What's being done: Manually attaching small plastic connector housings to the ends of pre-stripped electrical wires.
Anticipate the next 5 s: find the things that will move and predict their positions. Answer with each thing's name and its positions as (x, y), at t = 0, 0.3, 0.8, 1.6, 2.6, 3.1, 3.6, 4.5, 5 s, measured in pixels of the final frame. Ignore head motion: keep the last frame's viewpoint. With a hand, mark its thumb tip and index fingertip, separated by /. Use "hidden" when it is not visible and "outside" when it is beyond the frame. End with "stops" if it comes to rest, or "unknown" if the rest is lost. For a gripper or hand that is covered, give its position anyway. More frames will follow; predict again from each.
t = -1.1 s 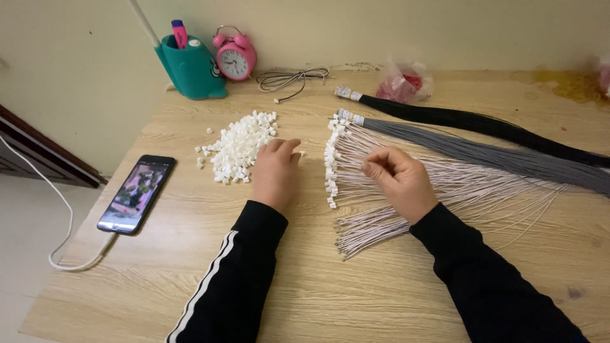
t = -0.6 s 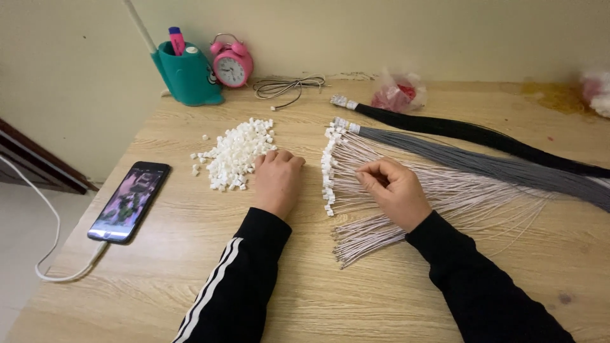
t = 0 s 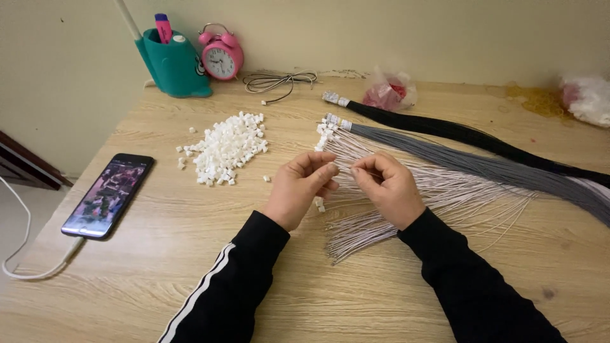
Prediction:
small white connector housing: (325, 165) (335, 167) (337, 169) (341, 172) hidden hidden hidden hidden hidden
left hand: (334, 168)/(334, 156) (332, 168)/(337, 160) (332, 170)/(339, 161) (336, 172)/(343, 164) (327, 168)/(331, 160) (314, 167)/(321, 157) (321, 170)/(329, 160) (303, 151)/(308, 144) (272, 181)/(270, 169)
right hand: (355, 172)/(352, 169) (356, 171)/(357, 169) (354, 174)/(354, 173) (351, 175)/(352, 176) (350, 175)/(351, 172) (348, 224)/(348, 217) (345, 218)/(351, 217) (356, 176)/(353, 180) (352, 183)/(354, 185)

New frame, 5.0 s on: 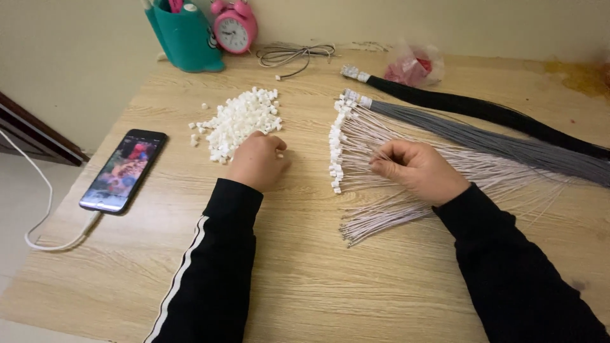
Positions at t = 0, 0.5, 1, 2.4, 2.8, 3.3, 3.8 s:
small white connector housing: (281, 155) (314, 154) (355, 152) (358, 152) (356, 151) (360, 154) hidden
thin white wire: (457, 175) (458, 171) (451, 173) (452, 174) (449, 173) (447, 174) (441, 162)
left hand: (286, 160)/(284, 148) (334, 145)/(338, 142) (347, 146)/(358, 146) (353, 150)/(359, 146) (351, 149)/(357, 146) (356, 151)/(362, 148) (348, 148)/(352, 145)
right hand: (370, 163)/(373, 166) (373, 153)/(371, 156) (372, 158)/(371, 154) (367, 156)/(372, 155) (367, 157)/(371, 157) (367, 159)/(371, 158) (374, 141)/(372, 149)

